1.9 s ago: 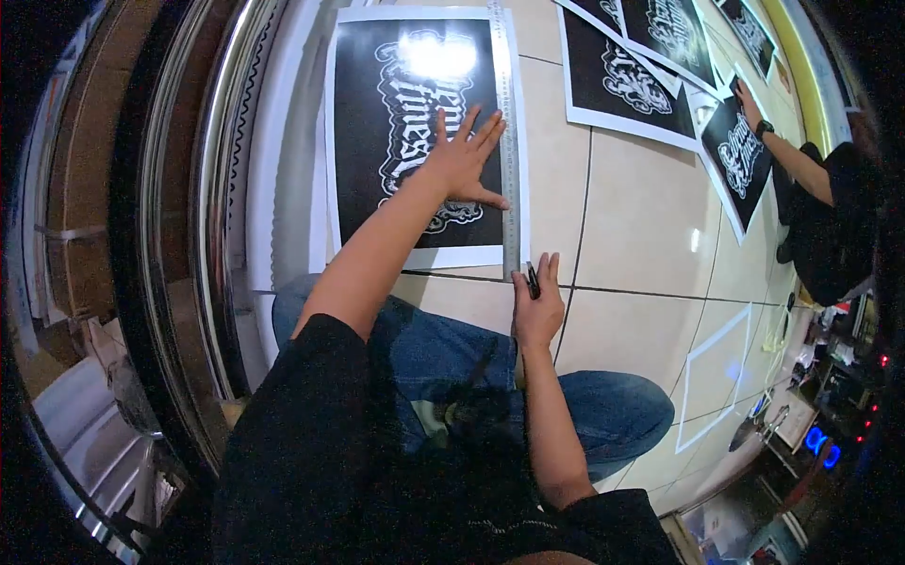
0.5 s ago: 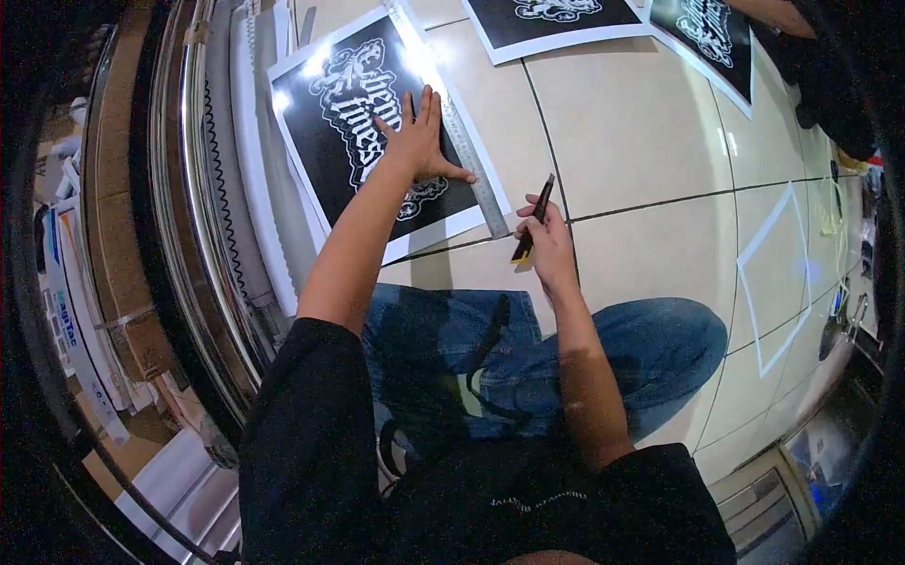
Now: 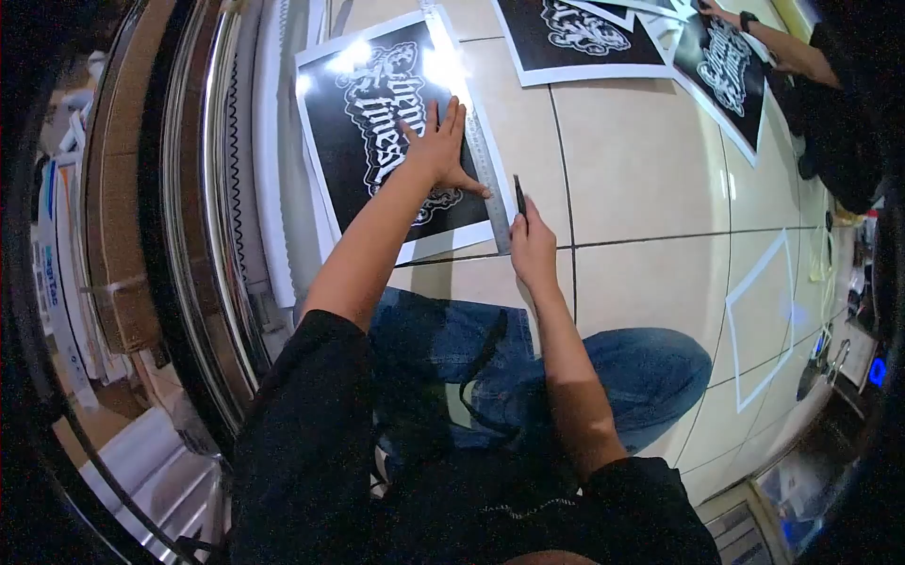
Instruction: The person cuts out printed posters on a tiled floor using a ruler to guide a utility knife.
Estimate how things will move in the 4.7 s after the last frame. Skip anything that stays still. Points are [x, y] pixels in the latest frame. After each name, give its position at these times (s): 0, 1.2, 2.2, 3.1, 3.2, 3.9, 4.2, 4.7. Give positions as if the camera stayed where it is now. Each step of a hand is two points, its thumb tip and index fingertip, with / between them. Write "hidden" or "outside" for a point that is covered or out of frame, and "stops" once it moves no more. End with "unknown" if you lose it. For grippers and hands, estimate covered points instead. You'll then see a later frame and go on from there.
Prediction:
black poster with white lettering: [396, 133] [389, 140] [394, 147] [399, 150] [402, 173] [404, 171] [411, 194] [410, 186]
long metal ruler: [475, 134] [465, 110] [476, 152] [482, 158] [487, 178] [478, 157] [481, 161] [480, 150]
black utility knife: [520, 201] [466, 93] [500, 197] [566, 234] [564, 223] [558, 223] [550, 217] [532, 153]
left hand: [481, 200]/[457, 108] [476, 197]/[461, 110] [478, 194]/[458, 106] [485, 226]/[467, 130] [487, 247]/[472, 149] [476, 235]/[471, 146] [492, 244]/[476, 174] [473, 146]/[461, 84]
right hand: [515, 215]/[525, 195] [458, 106]/[471, 83] [504, 227]/[504, 188] [536, 260]/[571, 231] [525, 248]/[574, 218] [535, 250]/[563, 216] [518, 235]/[554, 203] [510, 182]/[532, 143]

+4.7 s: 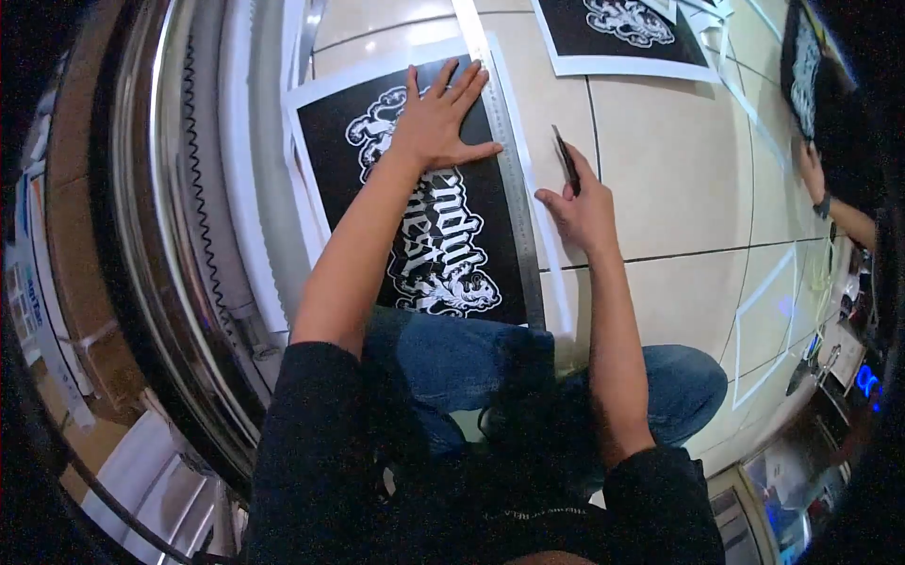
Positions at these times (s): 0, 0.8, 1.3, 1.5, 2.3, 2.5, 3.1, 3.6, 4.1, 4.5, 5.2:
long metal ruler: [506, 155] [506, 140] [503, 133] [504, 130] [502, 136] [502, 135] [508, 168] [504, 172] [497, 143] [500, 149] [508, 164]
black utility knife: [567, 162] [566, 166] [570, 169] [569, 169] [573, 163] [545, 107] [491, 49] [494, 62] [516, 131] [536, 225] [556, 273]
white paper strip: [536, 195] [535, 182] [533, 176] [533, 173] [531, 190] stops
right hand: [541, 197]/[567, 150] [544, 195]/[565, 152] [544, 196]/[567, 153] [543, 194]/[567, 153] [561, 177]/[580, 144] [556, 131]/[558, 99] [489, 65]/[506, 40] [499, 83]/[508, 54] [519, 163]/[528, 126] [539, 261]/[546, 219] [532, 296]/[567, 278]

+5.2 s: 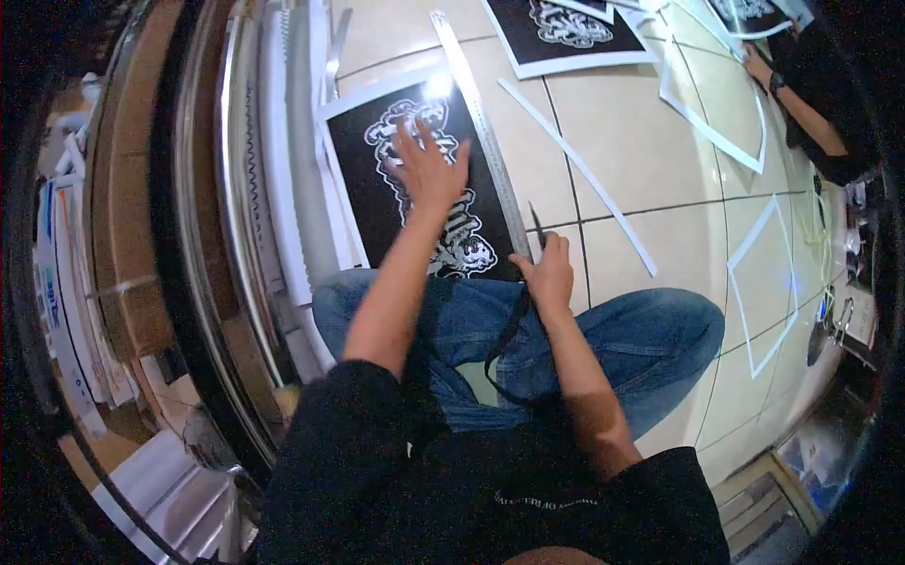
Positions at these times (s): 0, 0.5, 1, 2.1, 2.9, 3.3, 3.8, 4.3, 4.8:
black poster with white lettering: [424, 184] [434, 184] [450, 137] [395, 160] [407, 160] [412, 151] [412, 152] [409, 154] [405, 150]
long metal ruler: [489, 148] [527, 141] [548, 103] [489, 146] [495, 163] [498, 164] [497, 161] [496, 159] [491, 138]
black utility knife: [539, 230] [558, 229] [585, 205] [672, 208] [539, 227] [539, 221] [537, 211] [539, 209] [541, 203]
white paper strip: [583, 169] [583, 169] [583, 169] [709, 265] [718, 260] stops
left hand: [471, 150]/[418, 123] [502, 193]/[435, 154] [428, 192]/[463, 117] [465, 150]/[451, 117] [485, 140]/[472, 100] stops
right hand: [522, 252]/[549, 234] [549, 247]/[563, 243] [573, 213]/[584, 202] [649, 220]/[665, 216] [512, 242]/[537, 246] [514, 232]/[535, 242] [510, 219]/[530, 230] [511, 220]/[532, 232] [513, 213]/[537, 224]

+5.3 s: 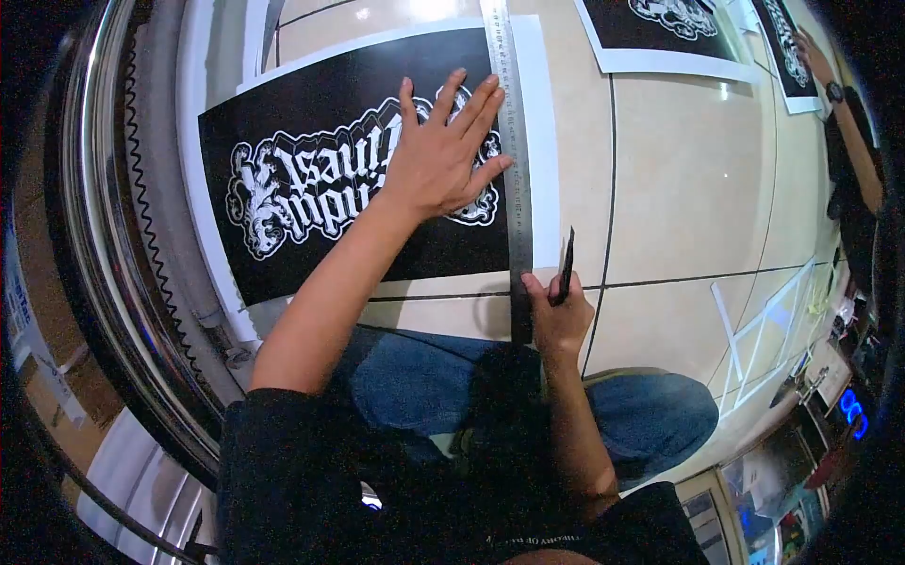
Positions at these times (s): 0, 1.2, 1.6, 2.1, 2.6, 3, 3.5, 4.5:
black poster with white lettering: [368, 169] [374, 178] [353, 178] [344, 177] [347, 175] [348, 171] [354, 180] [349, 181]
long metal ruler: [515, 162] [519, 143] [516, 144] [515, 156] [513, 168] [515, 172] [516, 169] [519, 165]
black utility knife: [566, 268] [559, 275] [587, 203] [528, 38] [515, 51] [520, 66] [535, 189] [629, 212]
white paper strip: hidden hidden hidden hidden hidden hidden [542, 118] [560, 164]
left hand: [506, 158]/[497, 92] [505, 228]/[496, 89] [505, 226]/[497, 89] [505, 222]/[496, 92] [502, 216]/[497, 99] [499, 190]/[500, 92] [498, 208]/[501, 88] [506, 221]/[490, 86]
right hand: [525, 274]/[552, 294] [532, 283]/[553, 295] [577, 236]/[588, 213] [519, 80]/[549, 35] [495, 79]/[532, 52] [507, 91]/[532, 75] [530, 226]/[549, 188] [586, 252]/[640, 227]

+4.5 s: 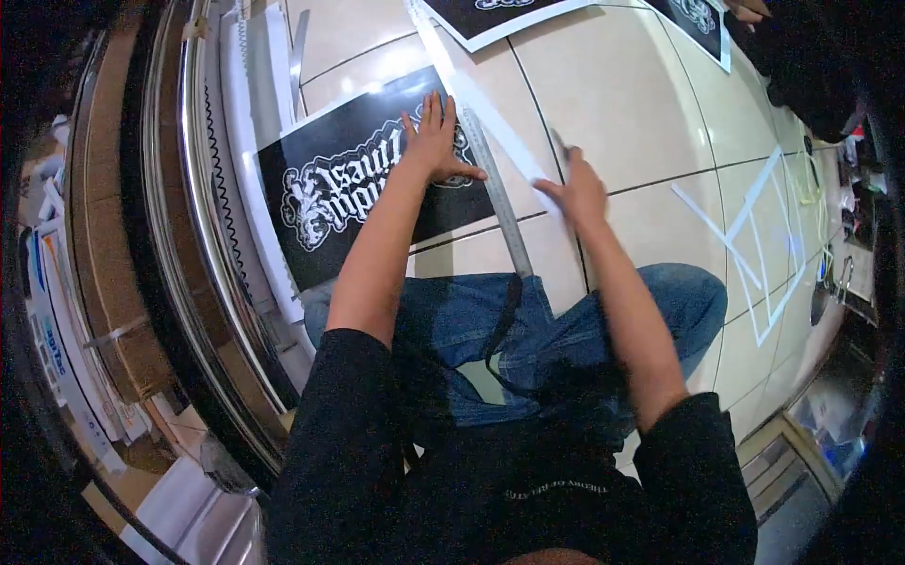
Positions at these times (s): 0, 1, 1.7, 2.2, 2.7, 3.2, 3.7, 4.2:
black poster with white lettering: [371, 177] [402, 187] [369, 136] [364, 150] [364, 142] [356, 144] [363, 143] [366, 143]
long metal ruler: [478, 141] [489, 124] [468, 116] [442, 139] [430, 123] [427, 123] [434, 119] [439, 128]
black utility knife: [563, 147] [561, 189] [515, 166] [507, 189] [496, 182] [488, 180] [492, 186] [500, 191]
white paper strip: [506, 134] [730, 214] stops
left hand: [481, 180]/[445, 99] [482, 183]/[395, 154] [420, 160]/[397, 112] [438, 149]/[410, 105] [437, 138]/[423, 101] [435, 132]/[410, 96] [445, 147]/[426, 102] [438, 141]/[423, 102]
right hand: [544, 184]/[578, 156] [544, 217]/[565, 205] [513, 185]/[515, 173] [495, 219]/[513, 213] [480, 205]/[509, 204] [474, 201]/[504, 200] [480, 209]/[507, 206] [481, 214]/[511, 211]

